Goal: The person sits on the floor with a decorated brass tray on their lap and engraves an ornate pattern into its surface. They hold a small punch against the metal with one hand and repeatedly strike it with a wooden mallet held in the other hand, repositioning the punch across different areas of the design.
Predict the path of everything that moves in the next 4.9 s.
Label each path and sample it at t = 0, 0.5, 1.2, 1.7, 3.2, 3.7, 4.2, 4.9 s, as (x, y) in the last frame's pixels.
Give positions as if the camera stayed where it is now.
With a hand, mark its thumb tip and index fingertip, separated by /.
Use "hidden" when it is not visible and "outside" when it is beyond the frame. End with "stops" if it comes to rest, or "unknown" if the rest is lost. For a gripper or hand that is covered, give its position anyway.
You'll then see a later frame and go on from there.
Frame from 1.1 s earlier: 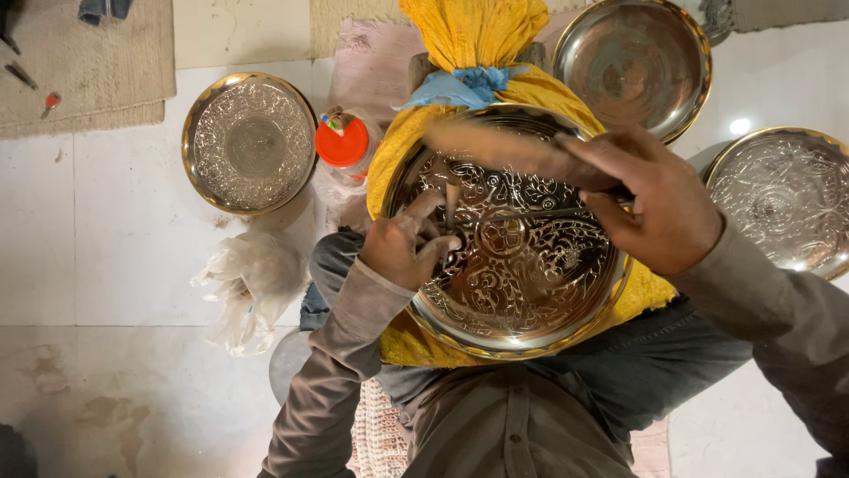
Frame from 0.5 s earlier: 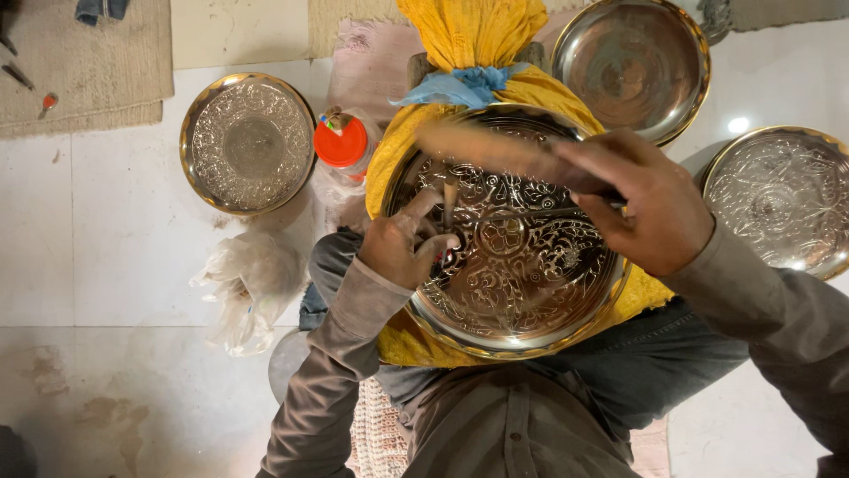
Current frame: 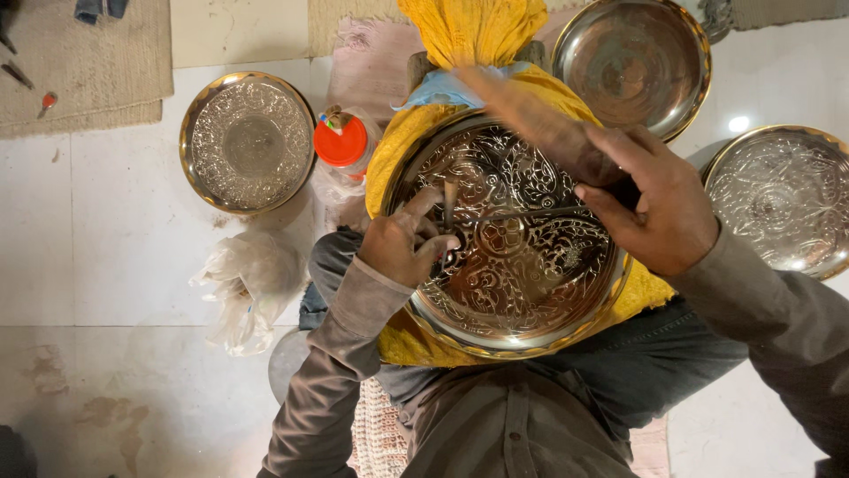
wooden mallet: (541, 126) (516, 150) (535, 125) (504, 164) (507, 171) (515, 168) (532, 132) (525, 137)
right hand: (583, 189)/(589, 120) (570, 203)/(559, 142) (575, 199)/(582, 129) (565, 208)/(546, 152) (573, 210)/(545, 156) (589, 201)/(553, 152) (579, 197)/(583, 131) (567, 194)/(559, 140)

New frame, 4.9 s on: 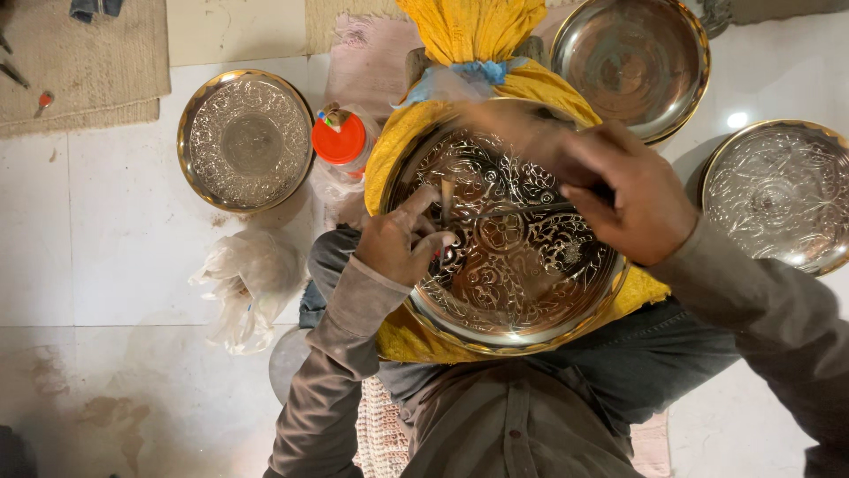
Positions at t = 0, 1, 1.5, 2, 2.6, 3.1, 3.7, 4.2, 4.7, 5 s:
wooden mallet: (524, 133) (518, 155) (502, 160) (525, 105) (559, 171) (572, 280) (579, 267) (686, 220) (651, 263) (653, 261)
small engraving punch: (446, 207) (447, 209) (445, 207) (445, 208) (400, 199) (410, 204) (406, 196) (370, 181) (419, 190) (424, 196)
left hand: (450, 239)/(442, 195) (452, 240)/(442, 200) (453, 238)/(441, 198) (453, 239)/(442, 199) (421, 220)/(400, 182) (439, 234)/(417, 186) (433, 222)/(410, 174) (396, 203)/(374, 169) (446, 229)/(409, 197) (443, 231)/(409, 192)
right hand: (566, 190)/(558, 135) (588, 195)/(567, 137) (576, 183)/(534, 139) (580, 167)/(578, 100) (611, 218)/(601, 161) (633, 314)/(606, 270) (637, 307)/(612, 260) (653, 276)/(668, 243) (601, 289)/(617, 265) (602, 288)/(615, 265)

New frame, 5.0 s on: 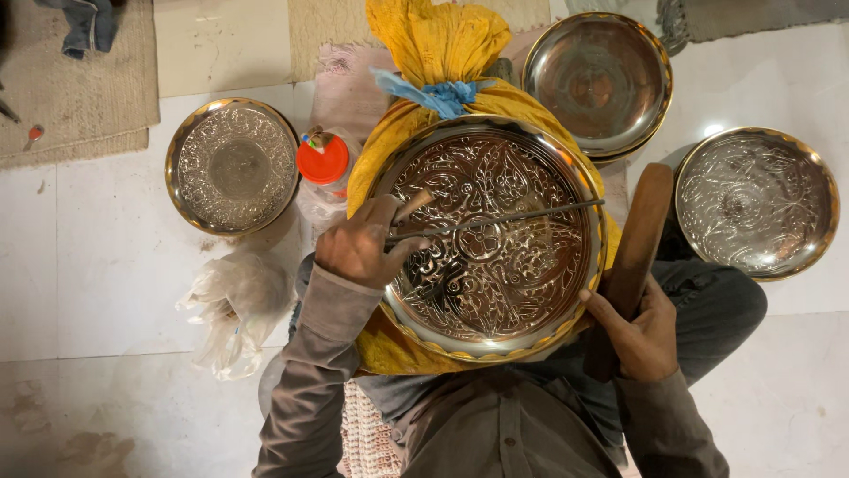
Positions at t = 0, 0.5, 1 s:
wooden mallet: (633, 266) (645, 265) (656, 256)
small engraving punch: (407, 211) (381, 224) (372, 227)
left hand: (427, 244)/(393, 208) (417, 239)/(385, 218) (419, 237)/(380, 231)
right hand: (587, 294)/(598, 271) (596, 294)/(609, 270) (609, 287)/(620, 263)

